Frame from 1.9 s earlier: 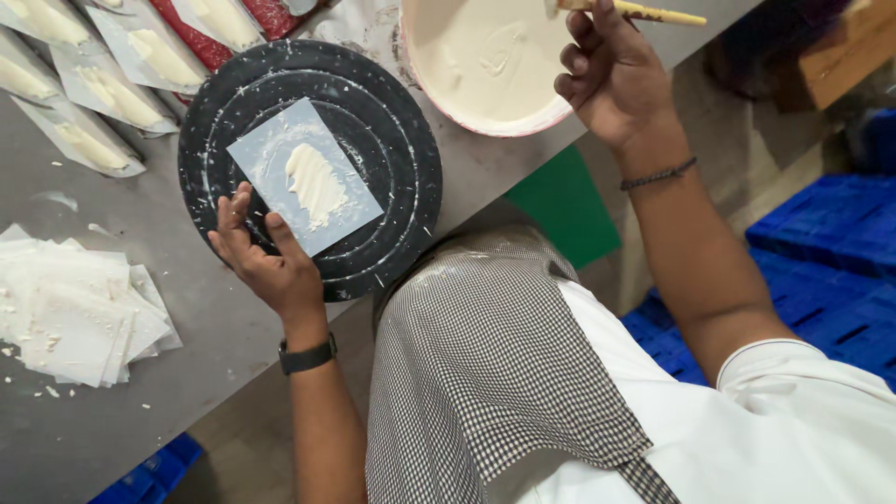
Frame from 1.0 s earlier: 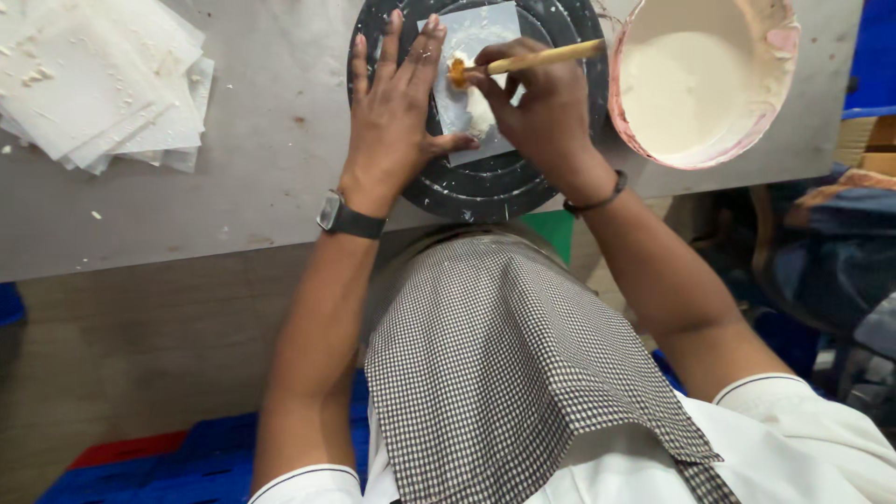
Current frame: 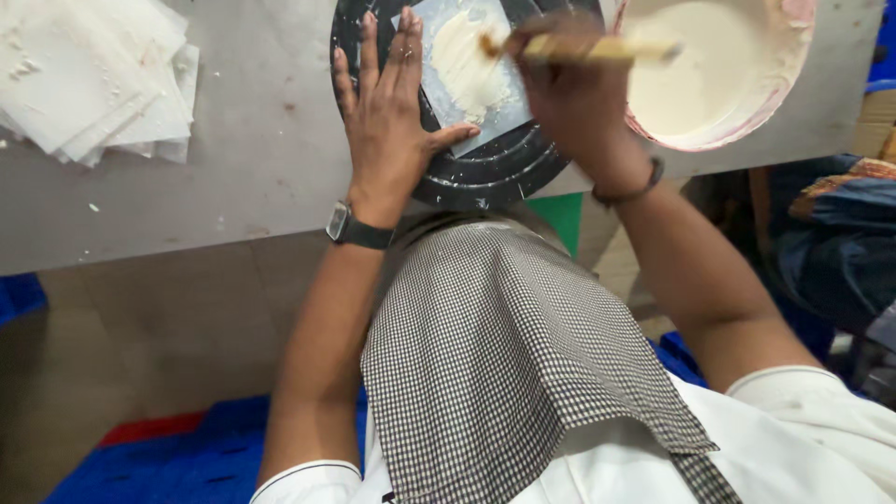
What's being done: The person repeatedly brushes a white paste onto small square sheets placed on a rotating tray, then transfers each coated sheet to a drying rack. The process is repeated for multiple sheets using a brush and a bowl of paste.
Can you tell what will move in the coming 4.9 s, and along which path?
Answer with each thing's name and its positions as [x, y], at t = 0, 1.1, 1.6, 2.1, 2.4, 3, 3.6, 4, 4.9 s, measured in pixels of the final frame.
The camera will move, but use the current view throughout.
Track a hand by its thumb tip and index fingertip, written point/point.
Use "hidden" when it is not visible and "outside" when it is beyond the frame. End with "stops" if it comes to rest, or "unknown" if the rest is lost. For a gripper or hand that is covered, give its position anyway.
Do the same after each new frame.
wooden-handled paintbrush: [581, 49] [843, 130] [661, 46] [522, 106] [549, 89] [595, 99] [748, 75] [828, 119] [568, 59]
round black turntable: [462, 74] [471, 62] [480, 67] [485, 69] [477, 74] [463, 77] [476, 63] [466, 65] [496, 64]
translucent square sheet: [469, 70] [472, 75] [487, 64] [494, 62] [486, 67] [478, 75] [476, 66] [461, 64] [487, 56]
left hand: [480, 133]/[411, 16] [464, 97]/outside [488, 150]/[414, 13] [502, 145]/[429, 21] [500, 147]/[423, 26] [487, 149]/[412, 30] [475, 156]/[390, 40] [463, 113]/outside [492, 140]/[421, 13]
right hand: [509, 66]/[512, 68] [787, 90]/[802, 76] [569, 60]/[573, 46] [509, 51]/[509, 48] [522, 80]/[516, 60] [535, 85]/[540, 76] [721, 76]/[732, 72] [767, 84]/[779, 77] [494, 65]/[504, 51]

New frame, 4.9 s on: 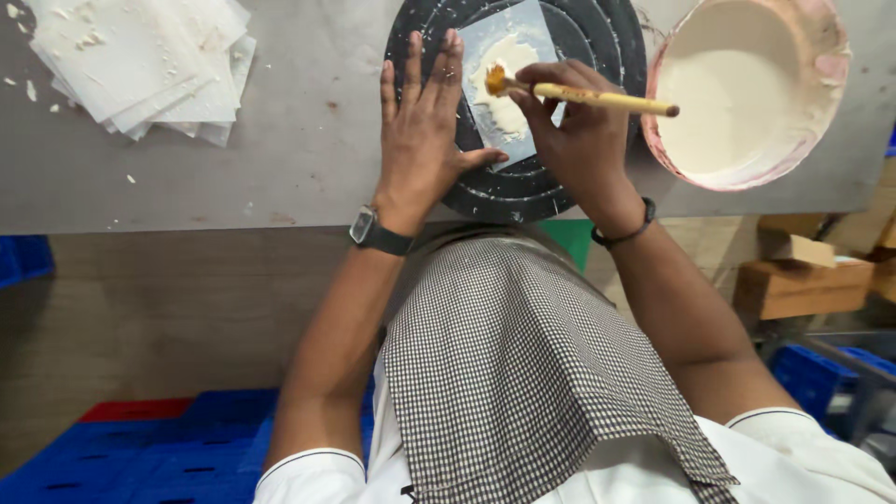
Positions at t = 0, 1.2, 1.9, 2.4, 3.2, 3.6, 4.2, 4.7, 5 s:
wooden-handled paintbrush: [581, 95] [564, 139] [659, 131] [559, 118] [560, 153] [636, 144] [625, 150] [550, 102] [607, 104]
round black turntable: [514, 92] [502, 98] [512, 97] [505, 102] [504, 102] [500, 104] [502, 104] [490, 112] [491, 110]
translucent square sheet: [507, 84] [495, 91] [506, 100] [510, 97] [506, 97] [503, 102] [492, 99] [494, 111] [500, 109]
left hand: [503, 162]/[449, 39] [492, 168]/[437, 50] [485, 174]/[450, 62] [497, 178]/[454, 50] [490, 177]/[452, 47] [488, 179]/[448, 49] [476, 152]/[446, 31] [490, 159]/[441, 69] [492, 158]/[440, 67]
right hand: [511, 93]/[523, 82] [545, 106]/[546, 101] [575, 112]/[586, 100] [511, 102]/[520, 94] [538, 106]/[548, 99] [562, 122]/[569, 118] [549, 130]/[558, 123] [513, 100]/[531, 109] [532, 113]/[535, 106]

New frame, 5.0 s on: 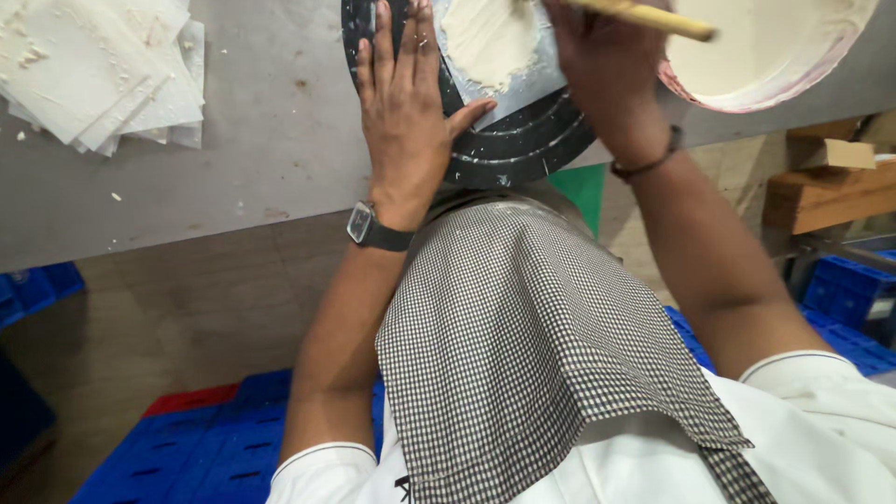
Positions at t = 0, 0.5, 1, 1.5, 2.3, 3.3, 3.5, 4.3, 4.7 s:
wooden-handled paintbrush: [623, 11] [647, 38] [780, 57] [846, 66] outside stops
round black turntable: [486, 45] [477, 47] [494, 42] [505, 13] stops
translucent square sheet: [496, 42] [478, 43] [464, 36] [458, 25] [440, 54] hidden hidden hidden hidden
left hand: [494, 102]/[418, 3] [477, 109]/[402, 8] [416, 45]/outside outside [466, 101]/[439, 52] [438, 27]/[448, 11] [469, 46]/[464, 35] [461, 51]/[461, 47] [147, 22]/outside
right hand: [534, 40]/[536, 30] [560, 26]/[565, 33] [742, 18]/[749, 5] [742, 86]/[770, 61] [450, 159]/[452, 126] unknown

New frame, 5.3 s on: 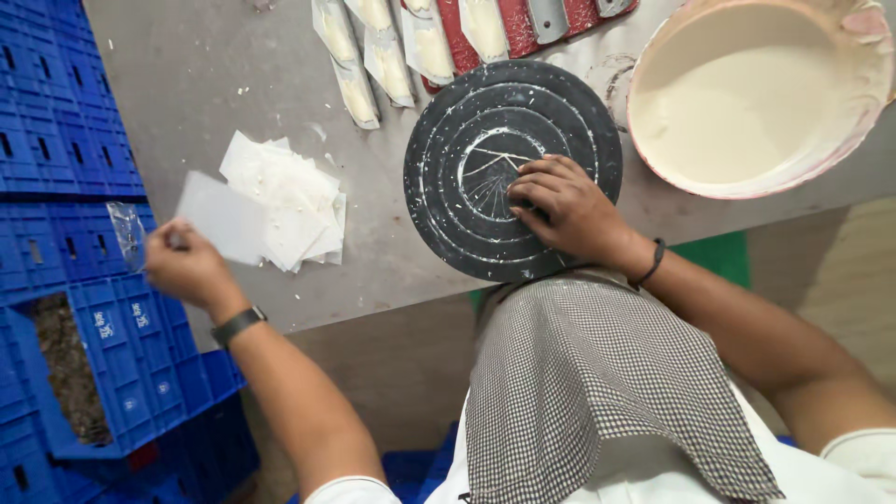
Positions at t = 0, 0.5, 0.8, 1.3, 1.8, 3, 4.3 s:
wooden-handled paintbrush: [876, 73] [876, 73] [876, 73] outside outside [891, 137] [521, 184]
translucent square sheet: [221, 218] [488, 164] [510, 170] [494, 177] [494, 177] [494, 177] [516, 168]
left hand: [183, 219]/[180, 223] [487, 228]/[479, 215] [485, 203]/[473, 184] [463, 184]/[445, 164] [463, 191]/[449, 177] [462, 191]/[457, 182] [536, 226]/[472, 154]
right hand: [517, 211]/[515, 193] [546, 173]/[545, 147] [552, 195]/[561, 151] [866, 102]/[881, 116] outside [796, 116]/[797, 99] [510, 161]/[515, 160]

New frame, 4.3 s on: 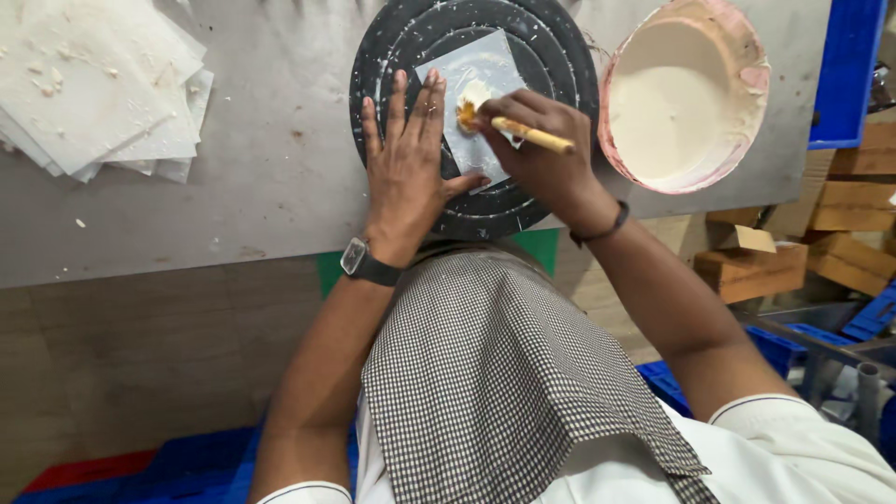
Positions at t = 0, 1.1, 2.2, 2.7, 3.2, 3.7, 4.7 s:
wooden-handled paintbrush: [515, 129] [783, 81] [759, 105] [560, 51] [580, 73] [597, 84] [774, 144]
translucent square sheet: [477, 111] [479, 109] [473, 107] [488, 99] [492, 100] [481, 108] [460, 119]
left hand: [485, 185]/[435, 76] [477, 202]/[431, 82] [473, 171]/[414, 56] [497, 174]/[427, 56] [496, 176]/[429, 55] [472, 182]/[419, 51] [455, 162]/[399, 50]
right hand: [495, 98]/[505, 98] [687, 76]/[702, 71] [718, 98]/[702, 98] [502, 48]/[512, 45] [519, 76]/[525, 73] [531, 92]/[538, 98] [756, 121]/[752, 113]

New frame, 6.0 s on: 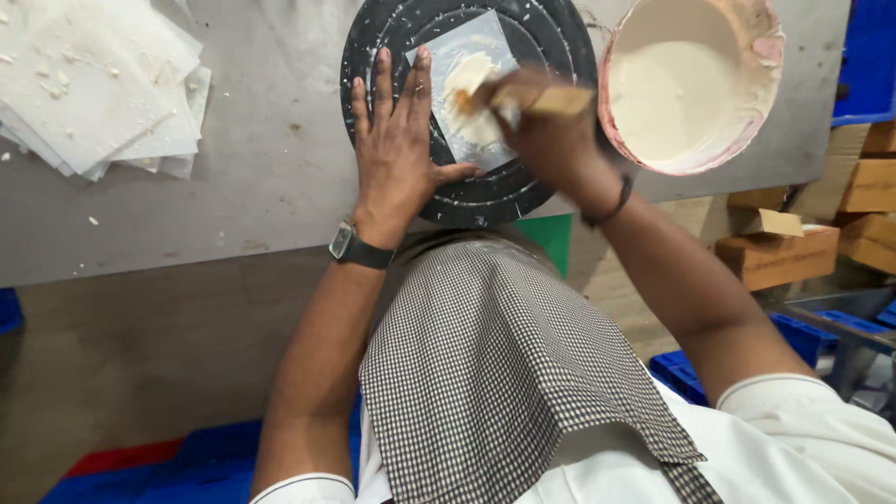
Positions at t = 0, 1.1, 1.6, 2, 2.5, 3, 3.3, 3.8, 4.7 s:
wooden-handled paintbrush: [525, 99] [677, 84] [740, 118] [803, 99] [540, 68] [547, 36] [579, 43] [608, 67] [517, 100]
left hand: [478, 177]/[419, 52] [462, 196]/[400, 77] [456, 141]/[411, 49] [456, 118]/[398, 29] [472, 163]/[407, 42] [474, 165]/[410, 45] [471, 163]/[409, 41] [471, 163]/[402, 45] [473, 178]/[412, 53]
right hand: [499, 91]/[499, 85] [584, 79]/[585, 69] [695, 99]/[701, 87] [795, 78]/[781, 71] [469, 84]/[477, 71] [486, 42]/[486, 45] [502, 54]/[508, 53] [526, 68]/[533, 65] [459, 105]/[468, 96]

